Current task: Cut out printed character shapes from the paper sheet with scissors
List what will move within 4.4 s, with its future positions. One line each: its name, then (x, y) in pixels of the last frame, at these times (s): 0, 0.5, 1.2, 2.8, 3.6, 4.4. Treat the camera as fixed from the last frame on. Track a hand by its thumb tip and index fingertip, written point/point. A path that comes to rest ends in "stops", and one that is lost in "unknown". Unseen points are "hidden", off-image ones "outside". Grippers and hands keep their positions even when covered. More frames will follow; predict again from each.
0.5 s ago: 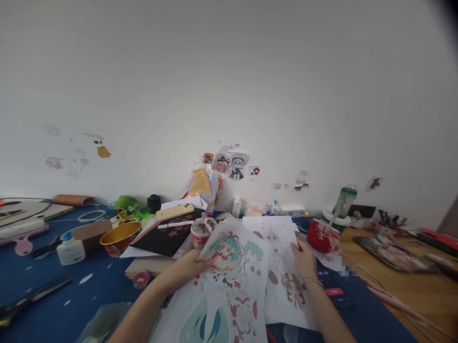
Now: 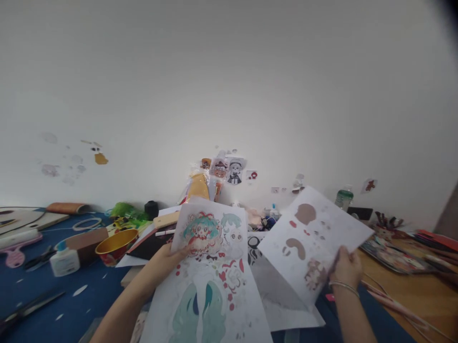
sheet with teal-haired character: (208, 278) (229, 284) hidden hidden hidden hidden
sheet with brown hair pieces: (315, 244) (288, 262) (242, 281) (202, 247) (212, 261) hidden
sheet with black-and-white character: (276, 284) (276, 284) (276, 284) (271, 273) (298, 244) (239, 256)
left hand: (196, 245)/(197, 251) (219, 251)/(221, 256) (224, 278)/(229, 262) (182, 235)/(177, 238) (194, 245)/(192, 246) (210, 245)/(209, 241)
right hand: (340, 246)/(339, 241) (285, 244)/(283, 242) (262, 262)/(262, 251) (285, 251)/(283, 251) (314, 239)/(313, 238) (279, 244)/(276, 239)

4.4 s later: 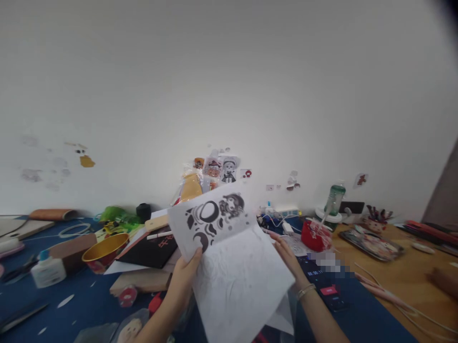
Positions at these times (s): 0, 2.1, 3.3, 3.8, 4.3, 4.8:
sheet with black-and-white character: (229, 259) (156, 218) (170, 231) hidden hidden hidden
sheet with beige cartoon characters: hidden (252, 264) (303, 224) (250, 268) (236, 273) (171, 232)
left hand: (203, 246)/(203, 242) (152, 240)/(155, 236) (153, 233)/(150, 229) unknown
right hand: (274, 241)/(271, 237) (280, 248)/(278, 252) (314, 237)/(312, 243) (273, 246)/(271, 245) (264, 250)/(262, 251) (273, 262)/(276, 264)

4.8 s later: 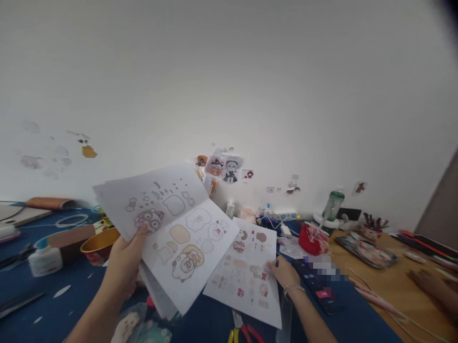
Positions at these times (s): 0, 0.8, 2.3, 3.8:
sheet with small red and brown figures: (249, 270) (280, 238) (269, 261) (256, 256)
sheet with pale yellow shapes: hidden (244, 274) (231, 273) (232, 289)
right hand: (270, 263)/(273, 265) (305, 240)/(305, 238) (284, 245)/(283, 245) (274, 249)/(277, 242)

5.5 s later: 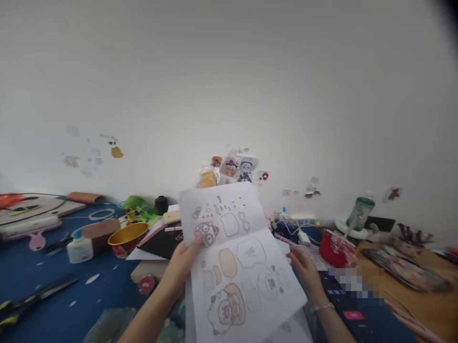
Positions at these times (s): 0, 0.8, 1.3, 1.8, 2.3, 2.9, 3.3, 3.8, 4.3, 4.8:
sheet with teal-haired character: hidden hidden hidden hidden hidden hidden hidden hidden (222, 262) (224, 247)
sheet with brown hair pieces: hidden hidden hidden hidden hidden (224, 248) (200, 223) (236, 263) (264, 277) (275, 284)
sheet with black-and-white character: hidden (213, 255) (205, 245) (198, 236) (248, 278) (266, 267) (270, 275) (284, 260) hidden hidden
sheet with beige cartoon characters: (235, 257) (269, 262) (253, 283) (261, 295) (251, 297) (238, 301) (228, 303) hidden hidden hidden
left hand: (205, 237)/(207, 232) (206, 237)/(212, 243) unknown
right hand: (291, 255)/(288, 250) (292, 257)/(291, 258) (280, 270)/(286, 277) (288, 281)/(295, 288) (277, 268)/(270, 263) (293, 254)/(287, 254) (292, 273)/(298, 284) (290, 259)/(288, 267) (291, 264)/(292, 270) (290, 279)/(297, 285)

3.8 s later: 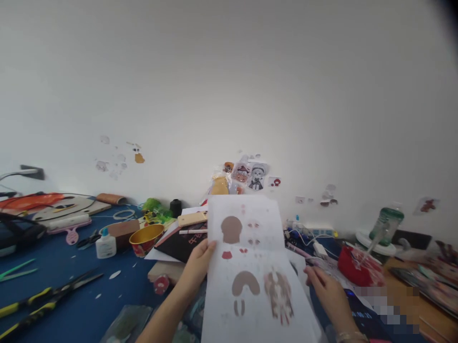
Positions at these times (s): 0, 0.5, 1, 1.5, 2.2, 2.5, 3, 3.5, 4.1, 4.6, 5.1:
sheet with teal-haired character: hidden (234, 267) (236, 251) (261, 278) (286, 292) (271, 295) (271, 305) (270, 323) stops
sheet with brown hair pieces: (250, 267) (279, 284) (291, 294) (274, 300) (235, 313) (235, 313) hidden hidden hidden hidden hidden
sheet with Hello Kitty shapes: hidden hidden hidden hidden (215, 230) (202, 220) (257, 286) (291, 247) (275, 250) (278, 249) (279, 248)
left hand: (221, 242)/(222, 244) (219, 242)/(223, 245) (208, 235)/(208, 234) (234, 253)/(236, 256) (189, 229)/(192, 229) (178, 231)/(180, 228) (230, 250)/(233, 260) (227, 246)/(237, 249) (234, 251)/(233, 250) (234, 251)/(231, 254) (234, 252)/(229, 256)
right hand: (305, 270)/(303, 279) (306, 276)/(308, 283) (306, 293)/(314, 300) (301, 274)/(298, 275) (305, 282)/(309, 293) (304, 282)/(306, 290) (305, 274)/(294, 279) (308, 269)/(310, 278) (295, 275)/(293, 285) (301, 274)/(307, 297) (302, 275)/(305, 295)

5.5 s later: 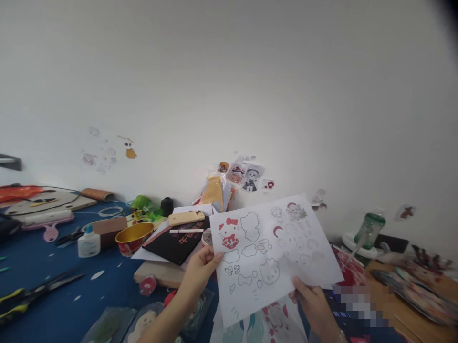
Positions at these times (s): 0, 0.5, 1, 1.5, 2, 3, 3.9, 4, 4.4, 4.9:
sheet with teal-haired character: (260, 325) (260, 325) (260, 325) (260, 325) (260, 325) (260, 325) (260, 325) (269, 297) (307, 258) (291, 275)
sheet with Hello Kitty shapes: (270, 252) (270, 254) (269, 257) (270, 257) (269, 256) (244, 286) (202, 232) (201, 230) (209, 239) (235, 276)
left hand: (227, 252)/(221, 257) (226, 253)/(221, 257) (226, 251)/(226, 254) (227, 252)/(227, 256) (226, 252)/(226, 259) (225, 267)/(225, 257) (180, 231)/(170, 219) (179, 231)/(169, 219) (185, 235)/(183, 222) (220, 249)/(220, 252)
right hand: (293, 277)/(290, 281) (291, 283)/(294, 300) (291, 284)/(294, 306) (292, 286)/(291, 300) (293, 285)/(292, 297) (289, 273)/(283, 284) (298, 290)/(299, 298) (298, 281)/(297, 288) (334, 267)/(331, 265) (289, 270)/(286, 269)

